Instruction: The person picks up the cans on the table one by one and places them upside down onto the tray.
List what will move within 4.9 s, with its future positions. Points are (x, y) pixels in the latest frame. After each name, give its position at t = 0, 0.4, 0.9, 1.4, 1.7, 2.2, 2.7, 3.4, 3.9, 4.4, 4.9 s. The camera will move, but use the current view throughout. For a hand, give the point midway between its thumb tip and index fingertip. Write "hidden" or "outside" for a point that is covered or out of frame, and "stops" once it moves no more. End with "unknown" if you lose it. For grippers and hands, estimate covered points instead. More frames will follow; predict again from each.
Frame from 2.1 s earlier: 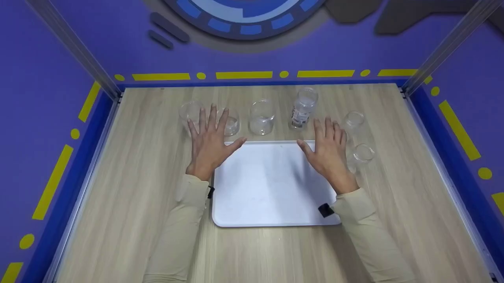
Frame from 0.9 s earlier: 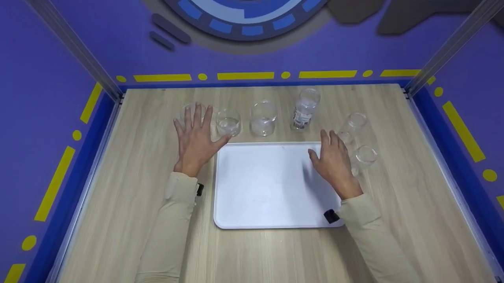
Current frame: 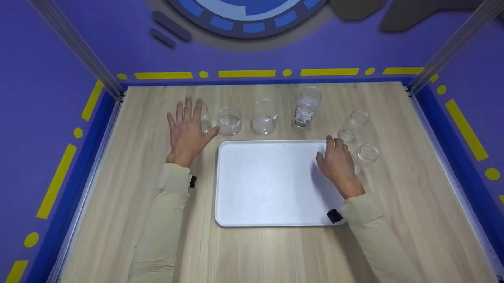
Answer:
left hand: (213, 117) (210, 115) (207, 112) (204, 111) (204, 112) (204, 113) (203, 114) (204, 115) (206, 110) stops
right hand: (327, 148) (332, 151) (336, 155) (337, 161) (337, 166) (342, 174) stops

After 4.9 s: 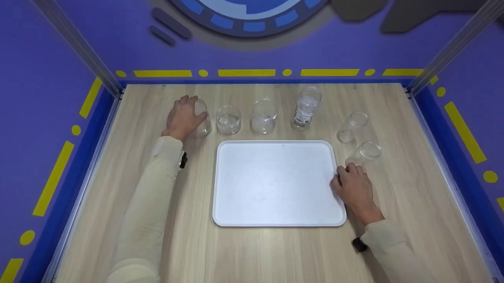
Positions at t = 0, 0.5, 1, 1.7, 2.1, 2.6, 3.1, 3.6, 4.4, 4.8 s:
wide clear plastic can: (197, 118) (197, 118) (197, 119) (198, 120) (199, 121) (201, 121) (207, 124) (216, 129) (231, 132) (239, 136)
left hand: (204, 109) (204, 109) (203, 110) (199, 110) (197, 110) (197, 112) (201, 116) (206, 123) (216, 127) (221, 130)

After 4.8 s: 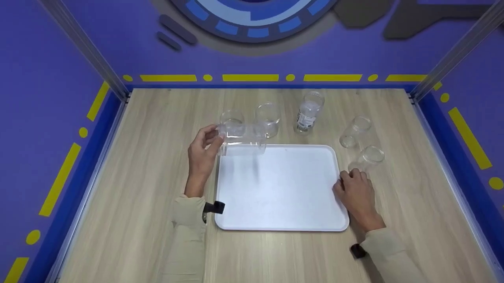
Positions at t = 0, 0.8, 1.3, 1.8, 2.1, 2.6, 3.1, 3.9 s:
wide clear plastic can: (242, 139) (247, 145) (250, 148) (256, 151) (260, 153) (264, 156) (266, 158) (274, 161)
left hand: (224, 134) (227, 139) (230, 142) (236, 145) (240, 146) (243, 148) (245, 150) (254, 154)
right hand: (342, 183) (343, 183) (343, 183) (339, 180) (315, 168) (296, 165) (291, 166) (294, 161)

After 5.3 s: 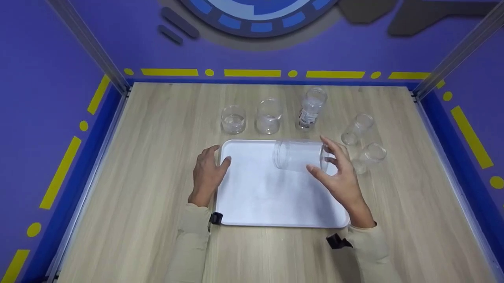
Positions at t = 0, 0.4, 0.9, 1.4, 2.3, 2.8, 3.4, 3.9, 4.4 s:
wide clear plastic can: (301, 156) (308, 157) (315, 161) (322, 168) (327, 181) (327, 187) (330, 189) stops
left hand: (228, 155) (225, 161) stops
right hand: (317, 155) (319, 157) (323, 161) (325, 168) (328, 179) (326, 182) stops

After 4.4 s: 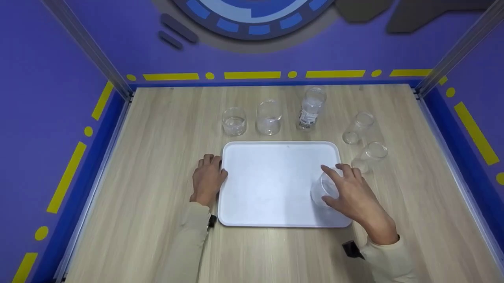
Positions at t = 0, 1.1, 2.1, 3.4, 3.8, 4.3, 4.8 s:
slim clear plastic can: (370, 157) hidden (368, 157) (366, 153) (365, 150) (359, 147) (351, 148)
right hand: (326, 185) (354, 156) (371, 146) (372, 147) (371, 144) (368, 143) (362, 143)

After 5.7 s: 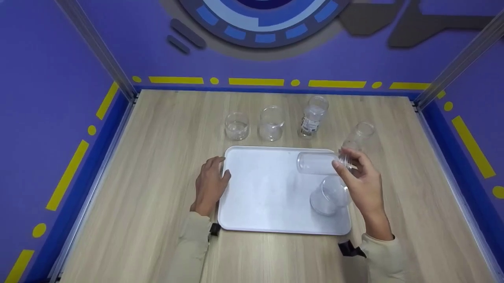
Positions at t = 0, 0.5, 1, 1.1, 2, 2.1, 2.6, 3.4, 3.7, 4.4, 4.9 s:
slim clear plastic can: (324, 163) (311, 167) (297, 172) (296, 173) (289, 176) (288, 176) (261, 168) (245, 168) (241, 169) (238, 173) (236, 177)
left hand: (230, 167) (255, 164) (274, 170) (276, 171) (275, 175) (273, 174) (249, 168) (239, 166) (238, 168) (237, 170) (239, 173)
right hand: (341, 161) (330, 163) (315, 168) (314, 168) (309, 171) (309, 171) (353, 162) (361, 172) (356, 179) (349, 185) (343, 184)

